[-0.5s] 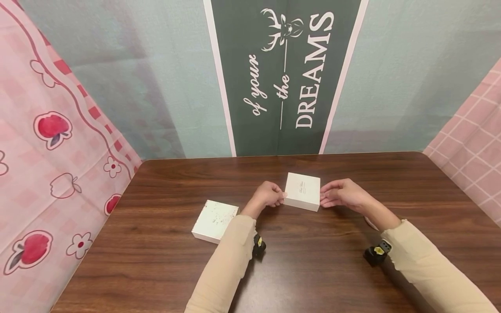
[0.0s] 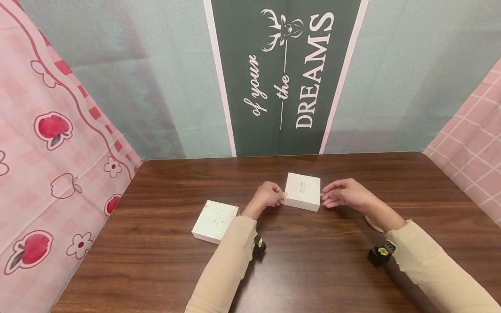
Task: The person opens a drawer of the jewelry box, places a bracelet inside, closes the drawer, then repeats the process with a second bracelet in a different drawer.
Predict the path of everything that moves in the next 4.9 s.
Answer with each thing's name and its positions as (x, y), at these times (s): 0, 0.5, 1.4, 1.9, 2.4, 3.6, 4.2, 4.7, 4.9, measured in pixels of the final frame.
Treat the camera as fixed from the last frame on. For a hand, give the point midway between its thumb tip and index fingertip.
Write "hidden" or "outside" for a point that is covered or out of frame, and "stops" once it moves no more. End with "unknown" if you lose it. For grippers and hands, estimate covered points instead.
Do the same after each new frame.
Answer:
left hand: (290, 199) (290, 198) (284, 192) (273, 191) (255, 190) (202, 207) (203, 214) (204, 217) (204, 217)

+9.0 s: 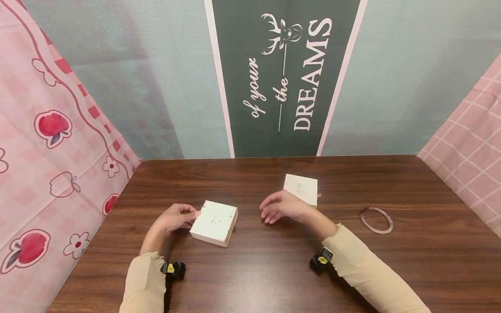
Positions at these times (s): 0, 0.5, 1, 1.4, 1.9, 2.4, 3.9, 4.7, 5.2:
right hand: (267, 212) (259, 216) (250, 222) (244, 225) (240, 227) (240, 228) (243, 226) (241, 229) (242, 231)

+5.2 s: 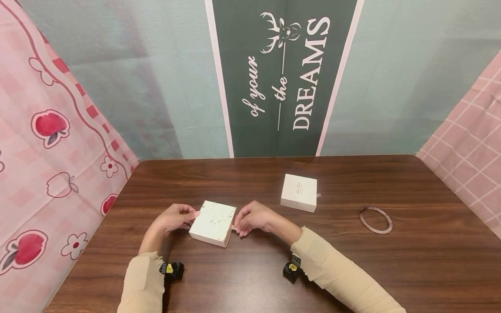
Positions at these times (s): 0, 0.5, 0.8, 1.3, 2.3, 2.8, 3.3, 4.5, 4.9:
right hand: (241, 231) (242, 232) (243, 231) (245, 231) (250, 233) (253, 234) (256, 234) (264, 236) (266, 237)

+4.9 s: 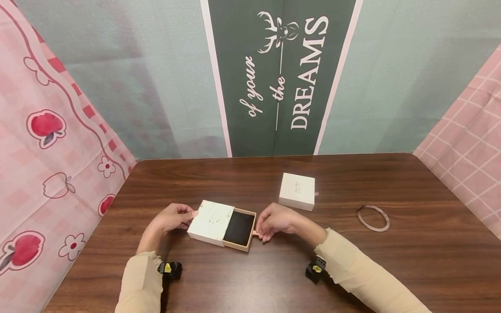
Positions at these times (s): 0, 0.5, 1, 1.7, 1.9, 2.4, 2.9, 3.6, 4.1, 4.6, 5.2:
right hand: (264, 237) (267, 238) (269, 238) (272, 239) stops

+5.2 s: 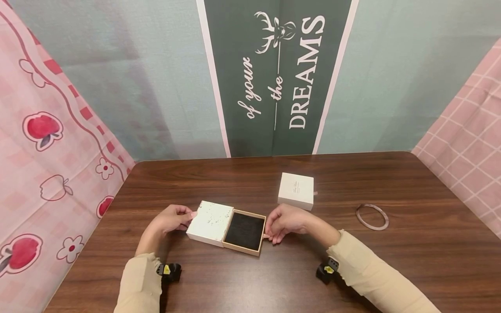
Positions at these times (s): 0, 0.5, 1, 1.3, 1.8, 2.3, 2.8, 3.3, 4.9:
right hand: (274, 237) (275, 232) (280, 220) (287, 212) (307, 196) (328, 185) (356, 179) (376, 183) (386, 207)

